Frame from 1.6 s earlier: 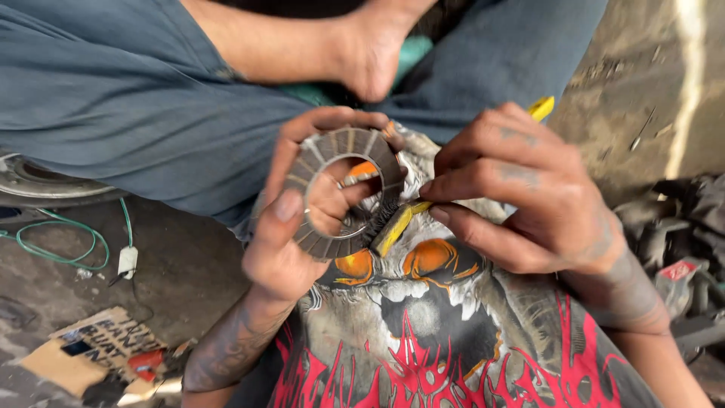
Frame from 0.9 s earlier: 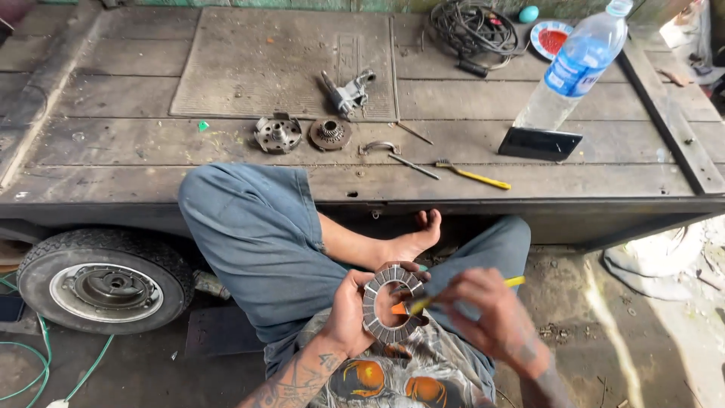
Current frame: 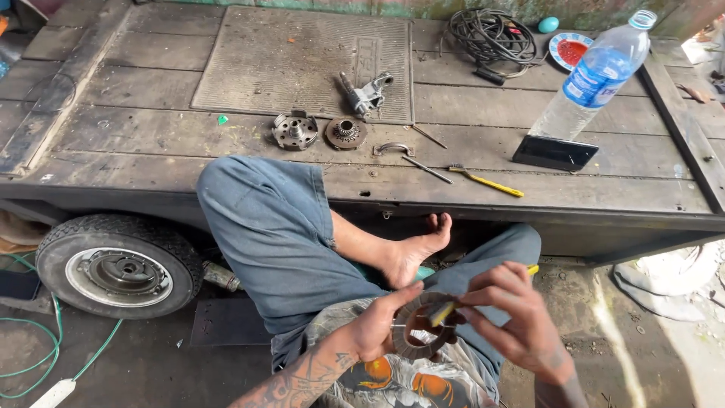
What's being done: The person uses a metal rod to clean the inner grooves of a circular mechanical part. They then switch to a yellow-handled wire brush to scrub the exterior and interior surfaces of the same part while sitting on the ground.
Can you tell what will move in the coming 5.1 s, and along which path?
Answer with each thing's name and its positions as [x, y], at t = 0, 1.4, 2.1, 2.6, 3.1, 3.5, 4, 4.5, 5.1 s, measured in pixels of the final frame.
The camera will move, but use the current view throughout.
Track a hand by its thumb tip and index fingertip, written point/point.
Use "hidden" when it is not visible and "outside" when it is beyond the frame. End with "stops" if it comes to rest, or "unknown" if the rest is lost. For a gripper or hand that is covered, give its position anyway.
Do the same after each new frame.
yellow-handled wire brush: [451, 307] [439, 284] [420, 311] [422, 318] [419, 322] [438, 299] [430, 308] [420, 324] [430, 310]
left hand: [422, 283]/[458, 310] [415, 267]/[455, 295] [418, 269]/[440, 298] [423, 271]/[435, 301] [425, 273]/[438, 302] [424, 271]/[457, 303] [422, 273]/[455, 307] [424, 276]/[434, 310] [422, 270]/[447, 303]
right hand: [461, 314]/[460, 307] [450, 284]/[447, 280] [431, 315]/[427, 312] [430, 322]/[426, 315] [430, 325]/[426, 321] [451, 301]/[449, 295] [445, 310]/[441, 307] [431, 327]/[427, 323] [444, 313]/[438, 310]

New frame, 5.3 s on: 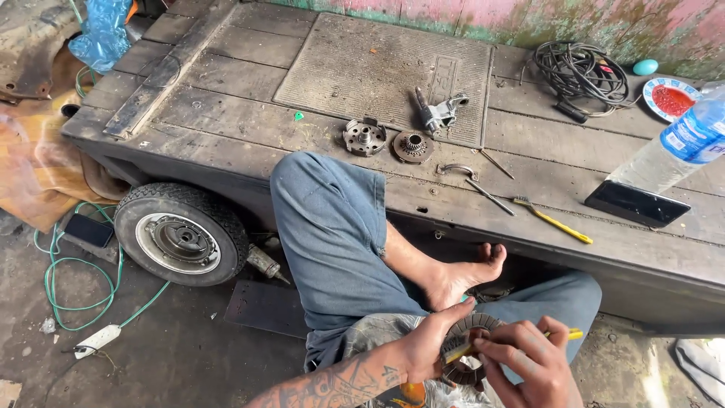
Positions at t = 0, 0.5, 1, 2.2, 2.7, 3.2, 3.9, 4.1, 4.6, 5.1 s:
grooved ring-shaped clutch plate: [471, 349] [473, 343] [473, 341] [474, 347] [475, 347] [476, 345] [467, 327] [465, 322] [468, 335] [464, 319]
yellow-handled wire brush: [469, 350] [474, 336] [478, 335] [483, 331] [478, 340] [469, 353] [464, 362] [470, 353] [481, 351] [472, 351]
left hand: [473, 297]/[484, 336] [464, 290]/[497, 320] [465, 290]/[490, 323] [465, 292]/[484, 344] [473, 294]/[489, 320] [473, 301]/[501, 323] [457, 284]/[501, 307] [451, 279]/[494, 298] [456, 285]/[502, 309] [449, 274]/[498, 295]
right hand: [484, 347]/[479, 348] [487, 345]/[485, 338] [488, 349]/[482, 335] [485, 341]/[481, 326] [482, 342]/[484, 330] [474, 357]/[472, 342] [469, 366]/[467, 352] [477, 359]/[474, 345] [490, 356]/[489, 346] [479, 358]/[478, 344]

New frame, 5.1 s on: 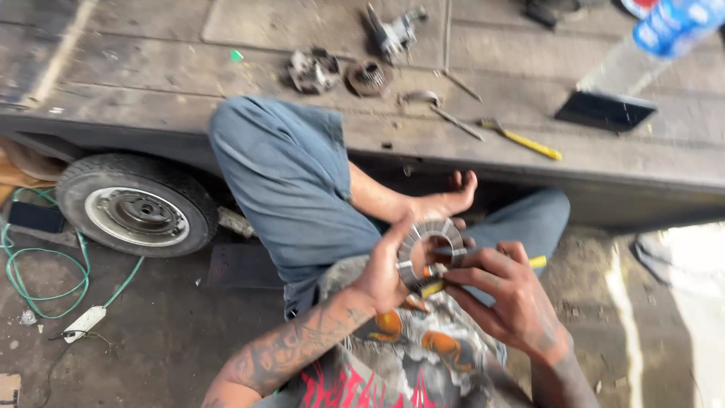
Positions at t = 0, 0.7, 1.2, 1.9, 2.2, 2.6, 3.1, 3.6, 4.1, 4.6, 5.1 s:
grooved ring-shaped clutch plate: [431, 255] [419, 254] [429, 261] [444, 266] [438, 266] [434, 265] [427, 259] [423, 266] [436, 279] [434, 268] [427, 268]
yellow-handled wire brush: [439, 286] [477, 267] [495, 248] [473, 255] [475, 243] [491, 222] [490, 249] [464, 244] [471, 245] [458, 260] [461, 252]
left hand: [410, 212]/[463, 226] [373, 249]/[419, 208] [387, 245]/[436, 216] [419, 253]/[458, 223] [417, 250]/[458, 226] [412, 246]/[458, 226] [406, 218]/[458, 233] [405, 225]/[455, 244] [417, 236]/[458, 271] [410, 231]/[459, 262] [396, 227]/[453, 260]
right hand: [447, 291]/[445, 277] [478, 273]/[486, 264] [497, 252]/[503, 246] [477, 262]/[480, 258] [487, 252]/[483, 260] [495, 229]/[491, 235] [483, 255]/[484, 243] [471, 246]/[469, 236] [478, 249]/[478, 240] [466, 264]/[465, 255] [472, 255]/[466, 245]

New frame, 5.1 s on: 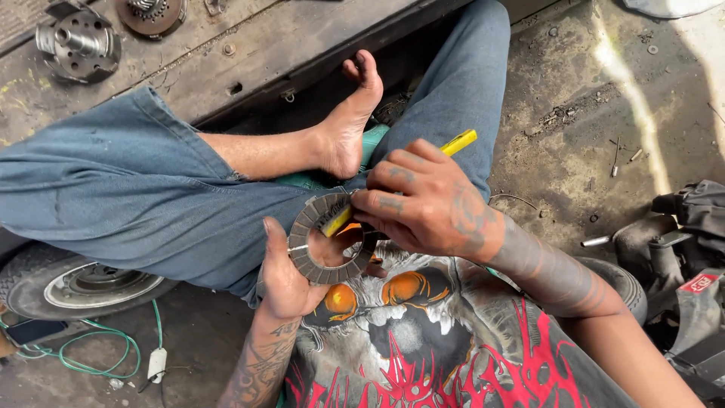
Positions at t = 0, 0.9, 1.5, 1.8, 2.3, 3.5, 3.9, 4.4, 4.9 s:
grooved ring-shaped clutch plate: [332, 238] [354, 219] [355, 204] [353, 185] [399, 157] [167, 77] outside outside outside
yellow-handled wire brush: [346, 215] [367, 155] [368, 156] [388, 141] [423, 117] [268, 53] outside outside outside
left hand: [267, 217]/[362, 205] [308, 185]/[389, 192] [306, 174]/[390, 184] [313, 155]/[395, 175] [380, 134]/[428, 157] [118, 78]/[180, 11] outside outside outside
right hand: [357, 215]/[351, 199] [372, 157]/[372, 146] [377, 156]/[374, 142] [398, 141]/[393, 130] [431, 118]/[426, 112] [286, 66]/[270, 35] outside outside outside

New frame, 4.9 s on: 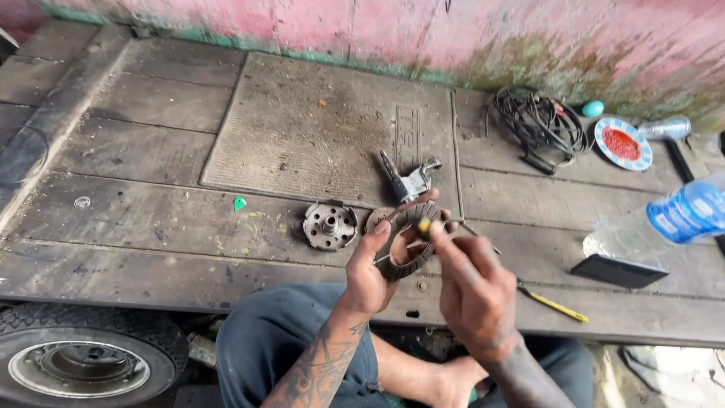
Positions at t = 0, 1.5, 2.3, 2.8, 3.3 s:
grooved ring-shaped clutch plate: [408, 240] [450, 286] [449, 287] [481, 303] [526, 316]
yellow-handled wire brush: [426, 228] [549, 239] [535, 252] [508, 301] [549, 326]
left hand: [386, 223]/[433, 196] [430, 246]/[475, 277] [427, 246]/[474, 278] [471, 308]/[493, 265] [551, 349]/[566, 281]
right hand: [452, 254]/[435, 227] [537, 241]/[524, 238] [538, 256]/[537, 244] [498, 292]/[500, 261] [539, 314]/[541, 311]

